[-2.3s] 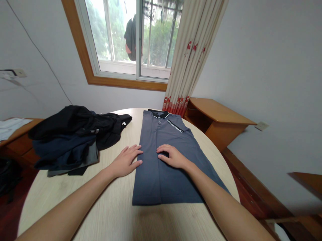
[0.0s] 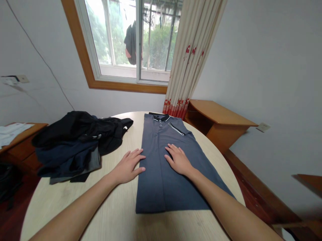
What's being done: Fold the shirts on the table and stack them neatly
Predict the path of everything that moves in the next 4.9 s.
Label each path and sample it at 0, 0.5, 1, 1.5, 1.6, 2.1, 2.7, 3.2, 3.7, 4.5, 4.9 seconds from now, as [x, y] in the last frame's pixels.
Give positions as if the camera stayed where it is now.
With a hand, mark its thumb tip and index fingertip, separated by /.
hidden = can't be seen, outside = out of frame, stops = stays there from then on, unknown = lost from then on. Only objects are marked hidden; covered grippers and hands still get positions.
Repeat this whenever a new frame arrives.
gray-blue polo shirt: [171, 159] [171, 159] [171, 163] [170, 162] [169, 162] [168, 162] [167, 162] [167, 161] [166, 160] [165, 157] [163, 155]
left hand: [145, 169]/[146, 158] [150, 189]/[153, 169] [150, 188]/[153, 168] [151, 187]/[153, 168] [151, 187]/[153, 168] [150, 187]/[153, 168] [152, 187]/[155, 169] [153, 183]/[155, 168] [150, 186]/[154, 168] [144, 166]/[149, 158] [144, 166]/[149, 157]
right hand: [166, 156]/[165, 149] [168, 162]/[168, 153] [185, 132]/[191, 132] [173, 128]/[175, 126] [169, 130]/[170, 127] [167, 124]/[169, 127] [168, 119]/[169, 116] [173, 118]/[173, 118] [163, 123]/[166, 120] [159, 122]/[164, 119] [160, 119]/[164, 118]

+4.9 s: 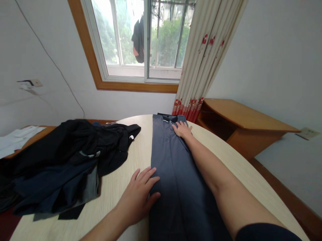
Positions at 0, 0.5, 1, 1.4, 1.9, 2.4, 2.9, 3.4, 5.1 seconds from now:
gray-blue polo shirt: [176, 167] [179, 167] [181, 170] [183, 172] [181, 171] [180, 168] [180, 168] [177, 176] [173, 178]
left hand: [154, 193]/[160, 180] [157, 192]/[159, 180] [157, 193]/[159, 180] [158, 193]/[159, 180] [158, 193]/[159, 180] [164, 219]/[168, 199] [150, 214]/[157, 213] [149, 226]/[147, 228] [155, 199]/[158, 195]
right hand: [172, 124]/[176, 122] [190, 163]/[191, 152] [224, 195]/[223, 185] [217, 193]/[216, 194] [199, 182]/[200, 176] [192, 179]/[190, 162] [207, 171]/[203, 161] [214, 198]/[210, 196] unknown

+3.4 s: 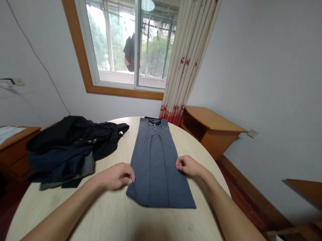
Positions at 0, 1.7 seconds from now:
left hand: [132, 184]/[131, 187] [138, 173]/[141, 170]

